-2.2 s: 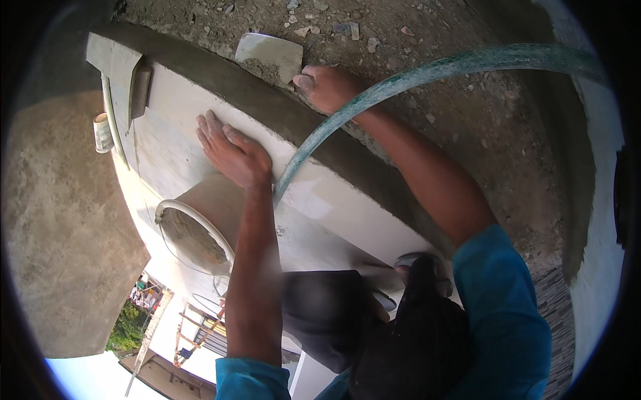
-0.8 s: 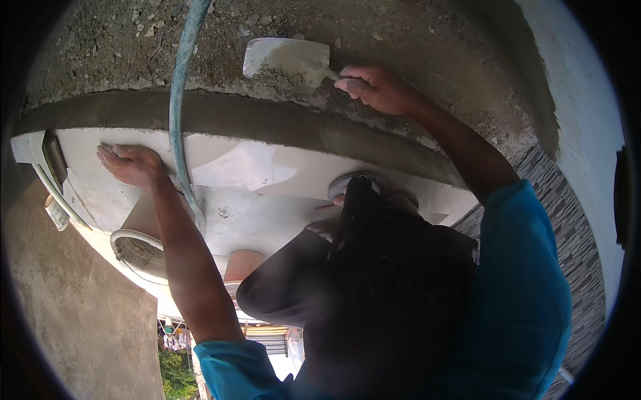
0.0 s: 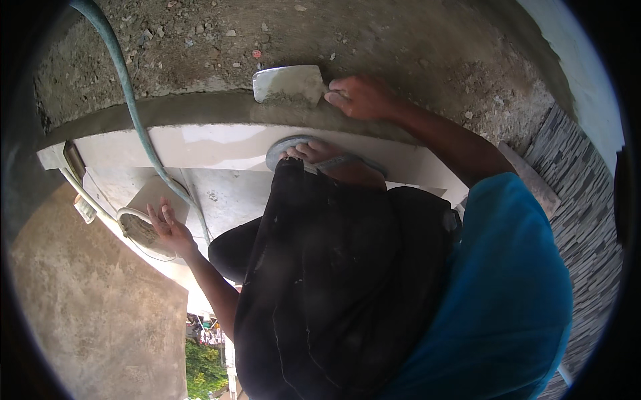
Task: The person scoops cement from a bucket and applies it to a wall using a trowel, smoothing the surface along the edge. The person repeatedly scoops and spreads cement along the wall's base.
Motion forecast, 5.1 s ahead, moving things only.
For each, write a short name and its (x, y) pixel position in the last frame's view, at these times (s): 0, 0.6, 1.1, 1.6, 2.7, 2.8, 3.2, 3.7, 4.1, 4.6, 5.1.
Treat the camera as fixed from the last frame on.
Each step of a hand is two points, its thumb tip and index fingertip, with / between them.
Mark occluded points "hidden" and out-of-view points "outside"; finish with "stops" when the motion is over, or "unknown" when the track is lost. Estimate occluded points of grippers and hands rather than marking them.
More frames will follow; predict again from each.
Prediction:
metal trowel with wooden handle: (291, 85) (284, 75) (273, 84) (274, 82) (263, 91) (272, 89) (295, 78) (299, 85) (322, 78) (329, 95) (307, 93)
left hand: (163, 206)/(149, 204) (211, 169)/(186, 160) (227, 146)/(196, 136) (182, 174)/(180, 187) (304, 113)/(249, 108) (319, 112)/(261, 99) (287, 138)/(241, 123) (321, 137)/(274, 116) (237, 130)/(198, 114) (198, 139)/(171, 132) (217, 151)/(188, 150)
right hand: (330, 98)/(336, 94) (315, 86)/(322, 77) (309, 94)/(316, 90) (311, 91)/(317, 85) (307, 100)/(314, 96) (315, 98)/(322, 97) (328, 90)/(337, 89) (341, 97)/(346, 93) (356, 92)/(359, 88) (373, 111)/(376, 105) (363, 101)/(377, 107)

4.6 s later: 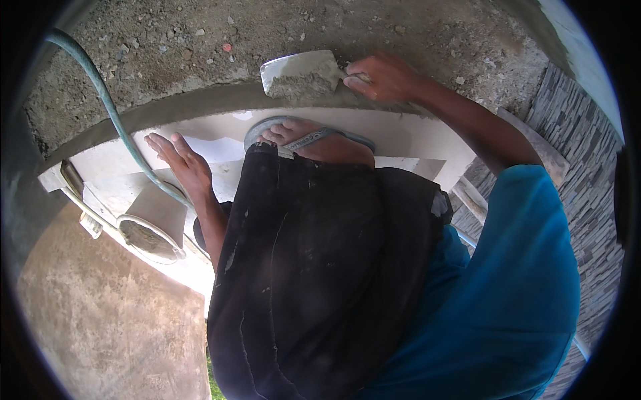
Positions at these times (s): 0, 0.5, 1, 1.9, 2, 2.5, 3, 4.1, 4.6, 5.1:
metal trowel with wooden handle: (302, 75) (273, 73) (110, 254) (106, 126) (189, 30) (303, 45) (304, 61) (298, 76) (304, 65) (324, 80)
left hand: (176, 136)/(153, 135) (200, 147)/(174, 150) (222, 142)/(196, 144) (232, 129)/(205, 121) (242, 124)/(213, 117) (279, 113)/(235, 123) (332, 101)/(274, 98) (280, 125)/(236, 131) (339, 93)/(285, 94) (297, 121)/(251, 120)
right hand: (350, 84)/(354, 78) (328, 69)/(347, 75) (144, 237)/(127, 239) (182, 138)/(182, 78) (282, 60)/(302, 20) (346, 59)/(349, 45) (342, 71)/(341, 61) (346, 84)/(345, 70) (342, 78)/(342, 66) (374, 93)/(370, 80)

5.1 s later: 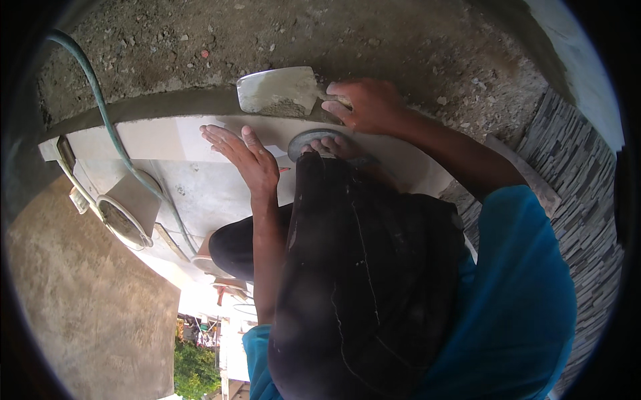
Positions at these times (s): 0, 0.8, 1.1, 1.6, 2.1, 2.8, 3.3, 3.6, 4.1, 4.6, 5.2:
metal trowel with wooden handle: (280, 91) (304, 81) (311, 90) (306, 72) (293, 77) (287, 84) (333, 78) (337, 82) (349, 97) (368, 85) (379, 104)
left hand: (247, 129)/(210, 125) (270, 126)/(234, 117) unknown
right hand: (328, 106)/(330, 93) (341, 98)/(346, 88) (356, 108)/(357, 98) (339, 85)/(344, 74) (331, 86)/(334, 79) (329, 97)/(331, 86) (365, 93)/(368, 83) (373, 98)/(374, 88) (394, 116)/(394, 105) (400, 99)/(402, 91) (420, 122)/(420, 114)

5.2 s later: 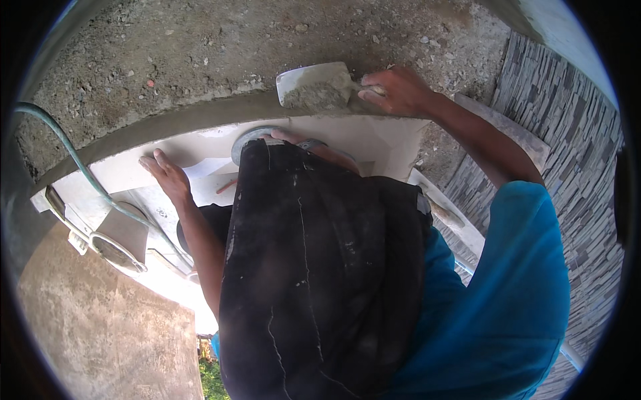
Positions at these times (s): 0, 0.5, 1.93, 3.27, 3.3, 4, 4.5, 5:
metal trowel with wooden handle: (317, 87) (301, 70) (266, 83) (109, 260) (113, 260) (235, 317) (510, 96) (412, 66)
left hand: (155, 151)/(143, 158) (160, 149)/(145, 156) (169, 147)/(148, 153) (139, 250)/(141, 240) (139, 250)/(141, 240) (131, 238)/(128, 229) (130, 245)/(126, 235) (156, 201)/(152, 190)
right hand: (364, 95)/(366, 86) (336, 77)/(340, 68) (307, 85)/(311, 77) (133, 231)/(119, 237) (133, 232)/(120, 237) (242, 328)/(179, 248) (504, 159)/(501, 148) (440, 91)/(443, 84)

